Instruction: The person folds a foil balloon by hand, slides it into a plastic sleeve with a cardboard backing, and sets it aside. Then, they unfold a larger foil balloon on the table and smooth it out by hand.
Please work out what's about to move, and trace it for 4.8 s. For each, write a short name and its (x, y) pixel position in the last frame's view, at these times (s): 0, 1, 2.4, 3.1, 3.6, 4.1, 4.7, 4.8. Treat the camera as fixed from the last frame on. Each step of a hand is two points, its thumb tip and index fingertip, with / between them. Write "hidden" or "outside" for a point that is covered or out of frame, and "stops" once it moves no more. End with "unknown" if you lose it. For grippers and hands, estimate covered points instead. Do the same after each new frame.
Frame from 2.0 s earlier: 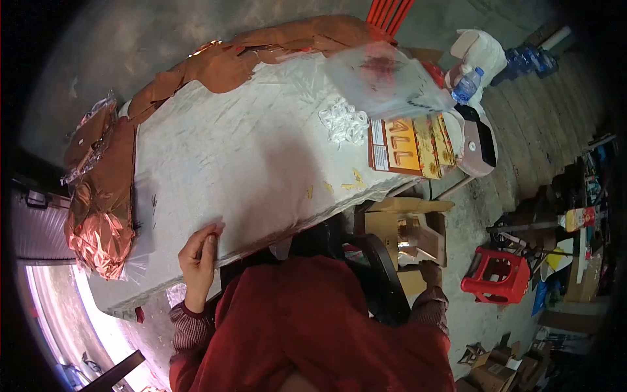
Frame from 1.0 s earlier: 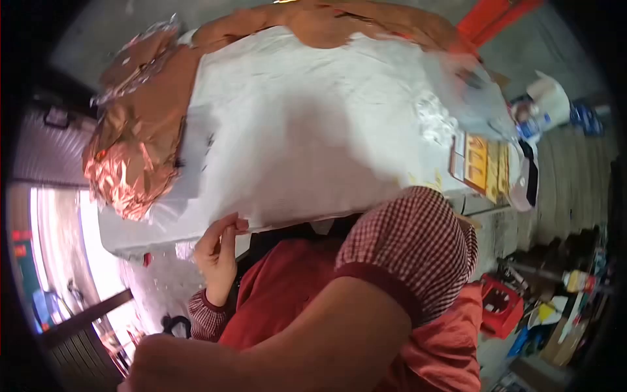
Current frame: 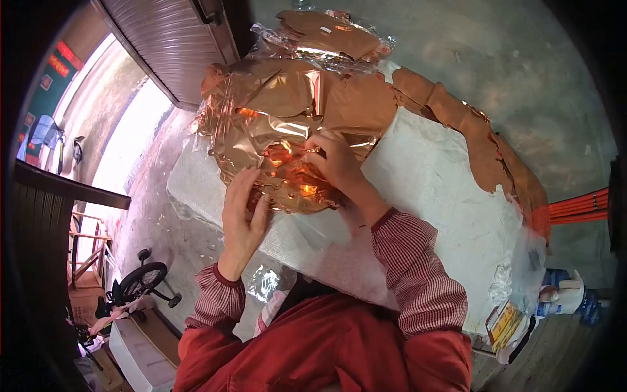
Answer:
rose-gold letter A foil balloon: (294, 132) (404, 234) (422, 243) (432, 234) (417, 231) stops
rose-gold letter L foil balloon: (468, 127) (468, 127) (468, 127) (468, 127) (468, 127) (462, 119) (457, 114) (457, 114)
left hand: (264, 197)/(257, 173) (369, 220)/(370, 181) (364, 157)/(369, 128) (421, 228)/(434, 195) (416, 222)/(430, 187) stops
right hand: (306, 156)/(309, 146) (434, 282)/(445, 262) (453, 277)/(466, 261) (475, 242)/(487, 227) (477, 177)/(479, 172) (440, 100)/(438, 94) (437, 113)/(435, 111) (437, 112)/(435, 111)

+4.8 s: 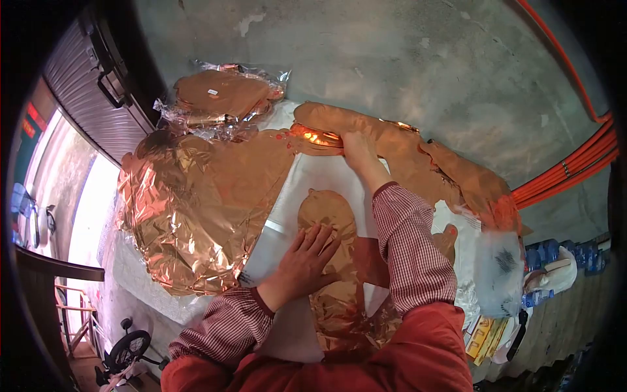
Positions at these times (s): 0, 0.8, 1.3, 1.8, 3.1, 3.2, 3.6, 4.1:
right hand: (346, 143)/(345, 142) (350, 119)/(353, 118) (356, 125)/(354, 117) (331, 123)/(333, 119) (330, 136)/(331, 139) (334, 138)/(334, 140) (329, 135)/(333, 133) (333, 129)/(337, 132)

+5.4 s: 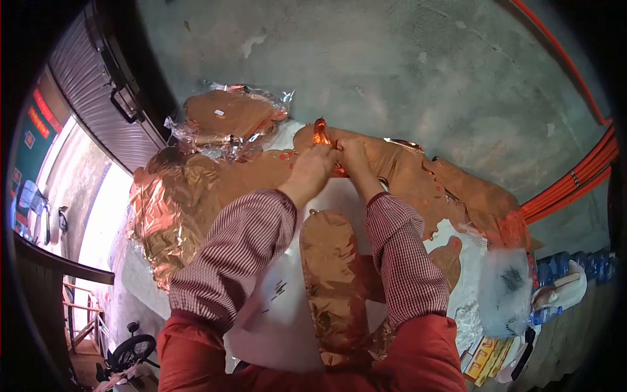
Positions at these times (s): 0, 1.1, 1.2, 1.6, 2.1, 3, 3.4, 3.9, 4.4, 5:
rose-gold letter L foil balloon: (382, 159) (384, 159) (385, 160) (384, 155) (374, 149) (464, 107) (540, 120) (504, 223) (394, 333) (383, 339)
left hand: (329, 167)/(333, 157) (335, 150)/(331, 144) (334, 148)/(331, 146) (324, 150)/(321, 148) (330, 119)/(324, 115) (371, 173)/(368, 150) (441, 168)/(433, 122) (428, 223)/(447, 223) (325, 342)/(335, 317) (296, 373)/(310, 361)
right hand: (332, 151)/(340, 151) (341, 151)/(346, 152) (341, 152)/(346, 153) (356, 129)/(358, 129) (358, 135)/(366, 139) (486, 91)/(485, 81) (579, 101)/(577, 87) (529, 253)/(529, 234) (395, 377)/(400, 367) (386, 378)/(389, 370)

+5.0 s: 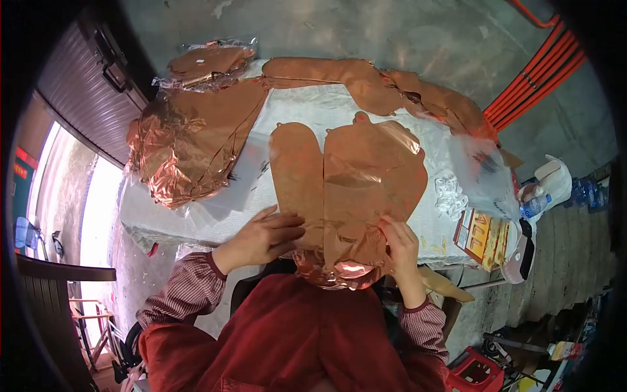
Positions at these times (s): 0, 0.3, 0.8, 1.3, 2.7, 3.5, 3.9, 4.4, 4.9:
rose-gold letter L foil balloon: (364, 191) (364, 195) (362, 206) (364, 195) (353, 198) stops
left hand: (290, 248)/(300, 229) (318, 208)/(318, 181) (327, 199)/(328, 167) (337, 171)/(332, 147) (324, 177)/(322, 155) (327, 179)/(325, 154) (325, 179)/(324, 156) (326, 179)/(320, 159) (327, 178)/(323, 152)
right hand: (382, 240)/(381, 226) (379, 232)/(378, 221) (373, 256)/(371, 247) (383, 236)/(380, 225) (337, 295)/(337, 263) (352, 283)/(350, 271) (363, 273)/(366, 266) (350, 273)/(345, 278) (360, 275)/(354, 282)

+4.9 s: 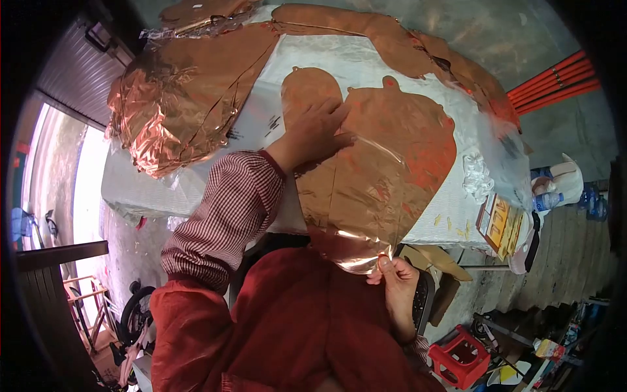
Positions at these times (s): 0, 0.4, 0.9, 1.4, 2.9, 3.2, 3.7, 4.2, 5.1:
left hand: (352, 141)/(348, 110) (351, 145)/(348, 106) (353, 143)/(348, 106) (356, 144)/(348, 109) (354, 141)/(340, 107) (353, 139)/(341, 118) (351, 139)/(341, 127) (354, 141)/(347, 124) (355, 142)/(346, 125)
right hand: (383, 258)/(375, 265) (378, 256)/(371, 259) (375, 260)/(372, 267) (372, 254)/(367, 258) (371, 255)/(365, 259) (370, 255)/(364, 258) (369, 256)/(363, 259) (371, 254)/(367, 262) (368, 256)/(363, 257)

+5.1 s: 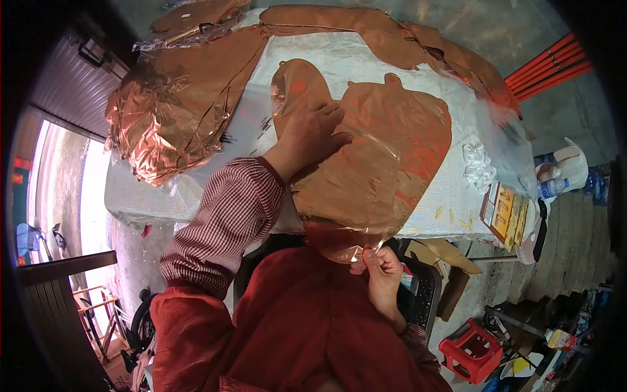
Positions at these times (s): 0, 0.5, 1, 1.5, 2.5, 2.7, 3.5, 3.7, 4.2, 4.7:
rose-gold letter L foil balloon: (378, 165) (377, 166) (380, 163) (380, 164) (388, 147) stops
rose-gold letter L foil balloon: (470, 63) (470, 63) (470, 63) (470, 63) (470, 63) (467, 62) (516, 64) (561, 44) (426, 113) (392, 149)
left hand: (348, 138)/(338, 121) (349, 138)/(338, 124) (350, 140)/(345, 113) (348, 139)/(342, 110) (358, 131)/(355, 102) (355, 131)/(351, 99) (357, 131)/(352, 101) (357, 130)/(354, 102) (354, 129)/(351, 105) (344, 125)/(347, 109)
right hand: (368, 252)/(364, 254) (386, 247)/(385, 236) (367, 244)/(365, 242) (374, 235)/(369, 251) (461, 68)/(462, 69) (440, 49)/(443, 53) (557, 36)/(553, 33) unknown

